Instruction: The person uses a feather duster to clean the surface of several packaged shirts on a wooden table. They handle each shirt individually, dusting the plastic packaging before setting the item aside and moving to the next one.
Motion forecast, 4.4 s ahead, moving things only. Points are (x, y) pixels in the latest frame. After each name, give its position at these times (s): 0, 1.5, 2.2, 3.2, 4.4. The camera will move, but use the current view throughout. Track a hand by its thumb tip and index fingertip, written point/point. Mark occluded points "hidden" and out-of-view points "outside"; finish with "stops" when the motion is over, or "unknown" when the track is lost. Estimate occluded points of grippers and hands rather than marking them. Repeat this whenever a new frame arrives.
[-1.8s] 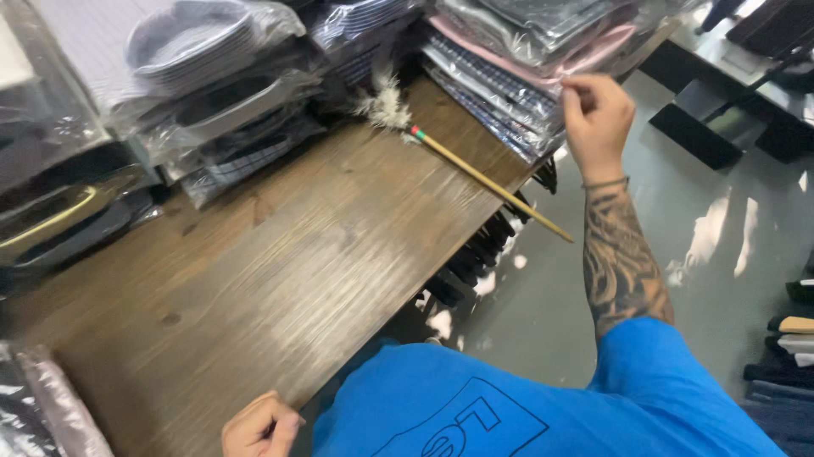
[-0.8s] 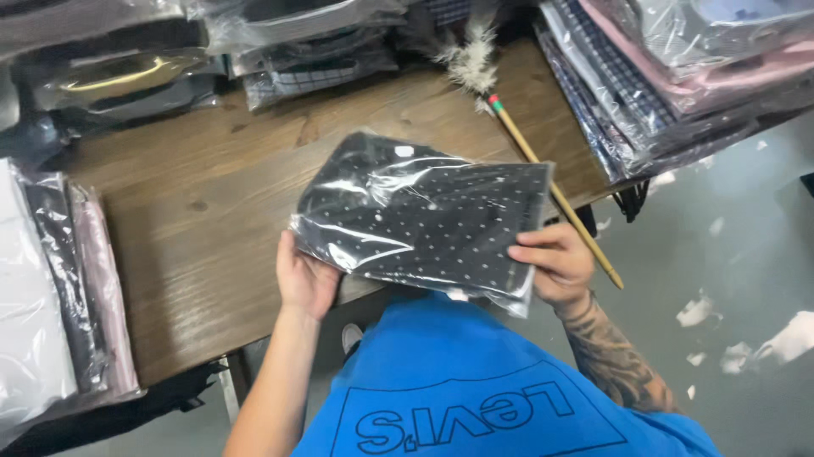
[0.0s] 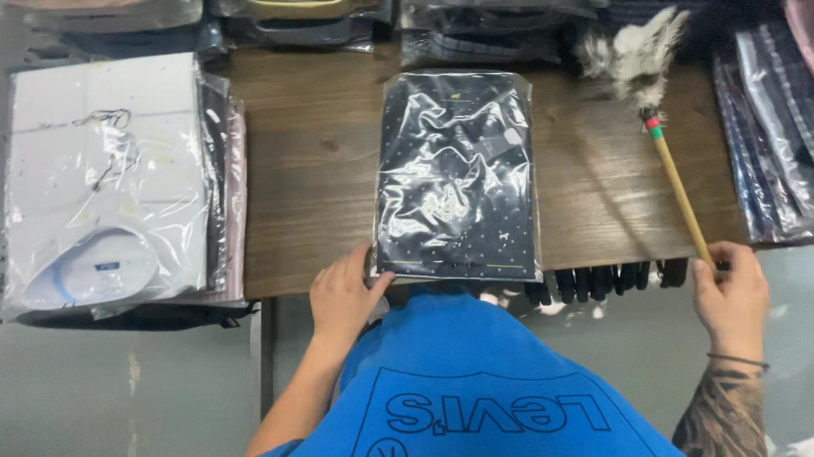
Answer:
feather duster with wooden handle: (658, 135) (482, 300) (491, 238) (478, 295) (583, 257)
packaged black dotted shirt: (458, 178) (471, 165) (475, 170) (420, 183) (421, 177)
left hand: (391, 277)/(369, 254) (399, 287)/(377, 284) (414, 283)/(404, 282) (385, 259)/(334, 207) (382, 194)/(374, 127)
right hand: (701, 270)/(709, 258) (604, 391)/(590, 362) (565, 363)/(564, 330) (605, 349)/(588, 324) (701, 335)/(684, 316)

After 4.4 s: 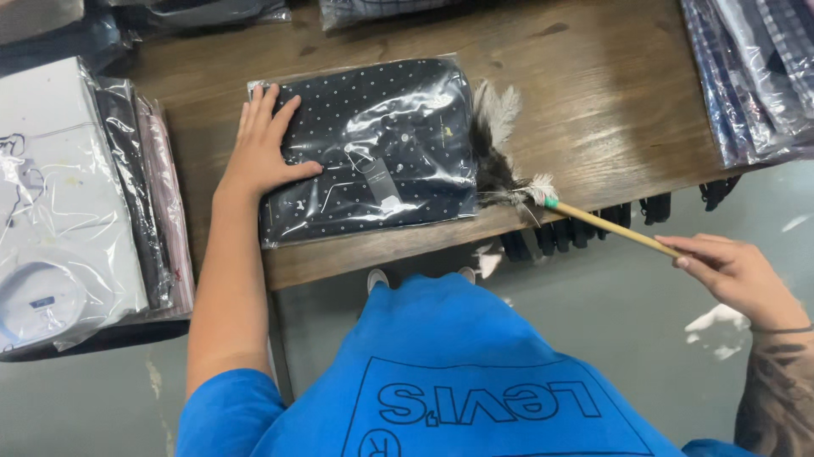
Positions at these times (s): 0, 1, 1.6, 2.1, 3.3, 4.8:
feather duster with wooden handle: (555, 204) (557, 224) (612, 200) (554, 200) (555, 183) (512, 168)
packaged black dotted shirt: (365, 150) (370, 151) (366, 152) (366, 142) (368, 146) (305, 10)
left hand: (323, 176)/(299, 105) (326, 177)/(302, 106) (325, 177)/(301, 107) (307, 120)/(326, 84) (307, 112)/(329, 81) (231, 65)/(229, 52)
right hand: (682, 268)/(664, 250) (678, 267)/(666, 257) (688, 268)/(659, 270) (655, 213)/(644, 214) (658, 242)/(638, 220) (596, 255)/(590, 230)

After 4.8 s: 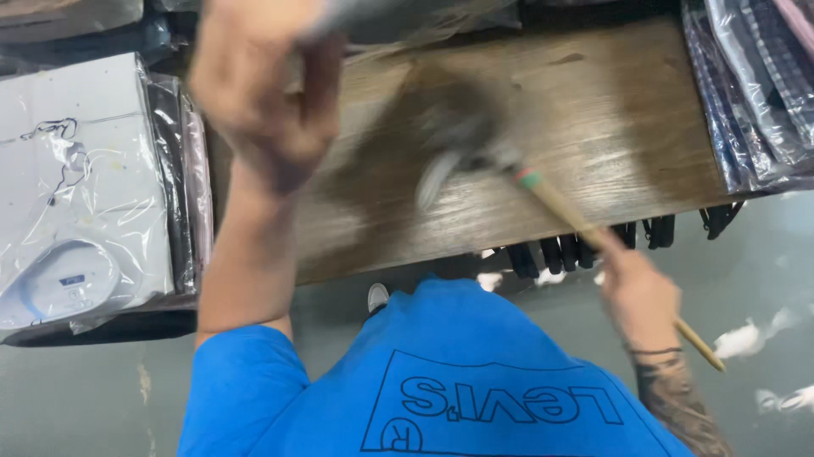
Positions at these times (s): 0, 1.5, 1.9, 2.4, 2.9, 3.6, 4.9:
feather duster with wooden handle: (532, 182) (435, 148) (566, 144) (606, 81) stops
packaged black dotted shirt: (394, 10) (438, 151) (427, 154) (404, 155) (399, 170) (403, 168) (132, 151)
left hand: (323, 52)/(323, 41) (400, 263)/(384, 270) (395, 260)/(384, 268) (388, 264)/(375, 250) (376, 237)/(361, 148) (381, 232)/(365, 148) outside/(28, 337)
right hand: (608, 269)/(602, 245) (524, 206)/(509, 180) (610, 247)/(601, 225) (618, 188)/(626, 159) (405, 215)/(378, 135) (406, 209)/(381, 138) outside

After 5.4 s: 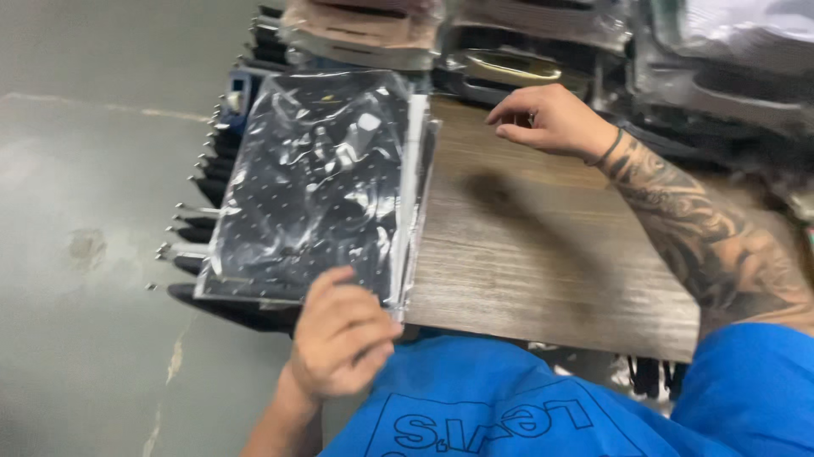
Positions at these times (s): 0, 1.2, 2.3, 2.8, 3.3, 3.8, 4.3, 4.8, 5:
feather duster with wooden handle: (812, 231) (812, 231) (813, 238) (661, 270) (671, 270) (720, 299) (715, 348) (751, 379) (789, 350)
packaged black dotted shirt: (318, 190) hidden (296, 177) stops
packaged grey shirt with blue collar: hidden outside (672, 282) (682, 290) (675, 285) (661, 282) (652, 264) (639, 246) (639, 248)
left hand: (390, 344)/(394, 330) (731, 412)/(714, 406) (559, 270)/(554, 247) (572, 232)/(573, 220) (555, 225)/(560, 214) (548, 224)/(551, 219) (543, 208)/(549, 201) (538, 198)/(546, 192) (537, 199)/(546, 192)
right hand: (499, 135)/(491, 126) outside outside outside outside outside outside outside outside

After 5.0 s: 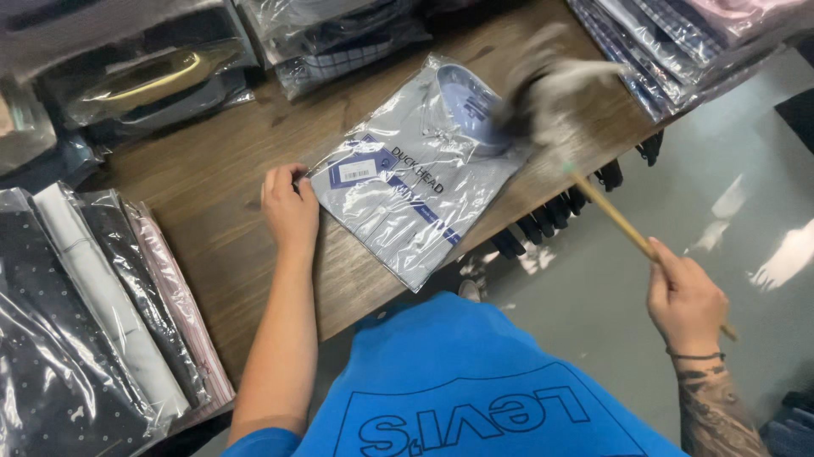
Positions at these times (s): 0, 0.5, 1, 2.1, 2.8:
feather duster with wooden handle: (572, 171) (544, 152) (486, 82) (652, 155) (429, 138)
packaged grey shirt with blue collar: (417, 171) (419, 174) (423, 176) (418, 166) (435, 166)
left hand: (303, 191)/(306, 179) (303, 192)/(309, 183) (375, 214)/(326, 175) (385, 209)/(318, 180) (362, 221)/(335, 192)
right hand: (665, 268)/(659, 245) (668, 231)/(659, 210) (596, 148)/(588, 133) (717, 285)/(705, 269) (546, 196)/(542, 183)

